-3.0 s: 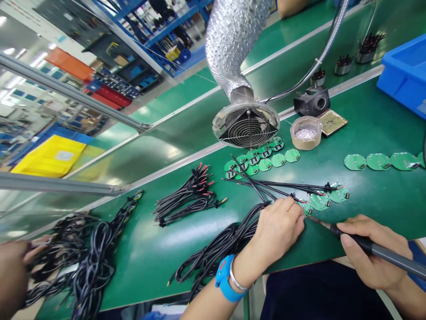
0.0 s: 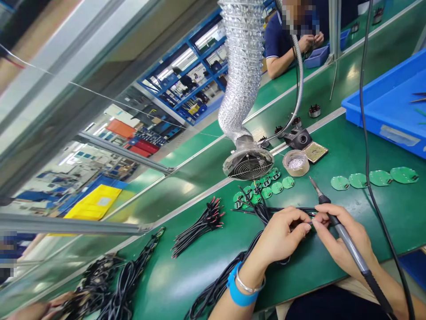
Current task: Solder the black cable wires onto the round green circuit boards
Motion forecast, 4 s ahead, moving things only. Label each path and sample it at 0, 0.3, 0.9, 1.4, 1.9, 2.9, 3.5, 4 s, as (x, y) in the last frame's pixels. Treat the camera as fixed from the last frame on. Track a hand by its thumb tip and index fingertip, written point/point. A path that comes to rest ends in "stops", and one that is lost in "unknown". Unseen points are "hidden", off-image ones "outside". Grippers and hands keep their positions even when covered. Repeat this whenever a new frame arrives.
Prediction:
soldering iron: (346, 238) (343, 237) (323, 242) (343, 227) (369, 231) (364, 236) (367, 229) (372, 238)
bundled black cable: (223, 283) (220, 284) (219, 284) (227, 280) (231, 274) (237, 268) (236, 267) (233, 274)
left hand: (310, 226)/(311, 228) (307, 223)/(310, 226) (296, 211)/(293, 217) (309, 228)/(312, 236) (308, 224)/(311, 231) (308, 226)/(310, 231) (308, 226)/(311, 232) (311, 234)/(316, 228)
right hand: (318, 221)/(316, 209) (314, 222)/(314, 207) (299, 224)/(305, 210) (330, 217)/(321, 205) (349, 225)/(336, 212) (346, 230)/(336, 224) (354, 227)/(343, 220) (356, 235)/(345, 225)

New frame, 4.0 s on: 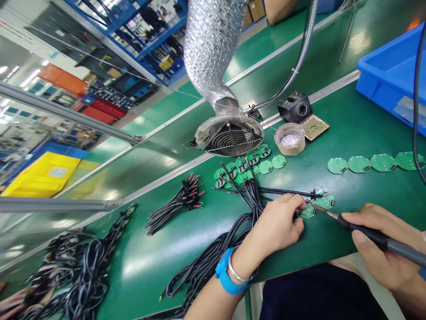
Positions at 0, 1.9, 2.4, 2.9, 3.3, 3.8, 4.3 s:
soldering iron: (376, 236) hidden (371, 231) (368, 252) (366, 254) (378, 259) (341, 162)
bundled black cable: (208, 264) (210, 263) (203, 268) (205, 264) (206, 263) (201, 267) (218, 266)
left hand: (300, 220)/(306, 214) (304, 220)/(304, 220) (288, 227)/(298, 200) (300, 224)/(302, 212) (297, 221)/(300, 214) (297, 221)/(301, 216) unknown

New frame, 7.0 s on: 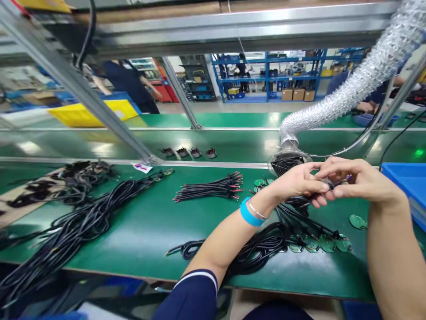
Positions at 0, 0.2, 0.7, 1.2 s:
bundled black cable: (313, 191) (330, 176) (338, 167) (335, 167)
left hand: (337, 189)/(335, 165) (322, 167)/(338, 180) (310, 157)/(339, 184) (321, 168)/(338, 184)
right hand: (330, 195)/(318, 177) (348, 145)/(351, 149) unknown

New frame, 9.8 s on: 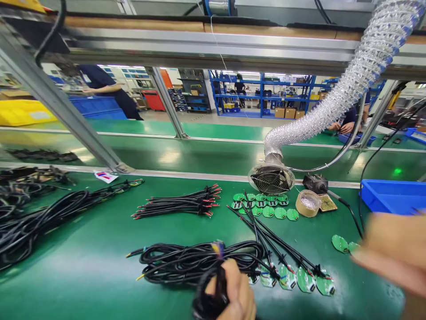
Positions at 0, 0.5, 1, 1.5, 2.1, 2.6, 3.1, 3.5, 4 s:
soldering iron: (333, 195) (333, 195) (333, 195) (333, 195) (339, 202) (377, 225) (371, 317) (368, 292) (360, 295)
bundled black cable: hidden (235, 296) (195, 285) (192, 295) (163, 295) (152, 314) (175, 311) (163, 315) (163, 313)

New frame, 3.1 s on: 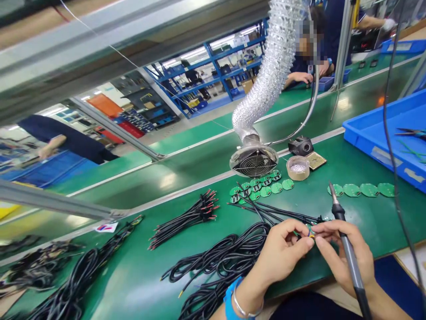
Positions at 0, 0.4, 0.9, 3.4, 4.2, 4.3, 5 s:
soldering iron: (347, 249) (339, 234) (334, 238) hidden (323, 245) (331, 241) (323, 221)
bundled black cable: (216, 296) (206, 304) (205, 304) (196, 305) stops
bundled black cable: hidden hidden hidden outside (255, 229) (271, 226) (298, 221)
left hand: (317, 243)/(309, 241) (314, 236)/(305, 237) (309, 229)/(301, 231) unknown
right hand: (319, 241)/(322, 228) (313, 229)/(317, 215) (309, 228)/(316, 211) unknown

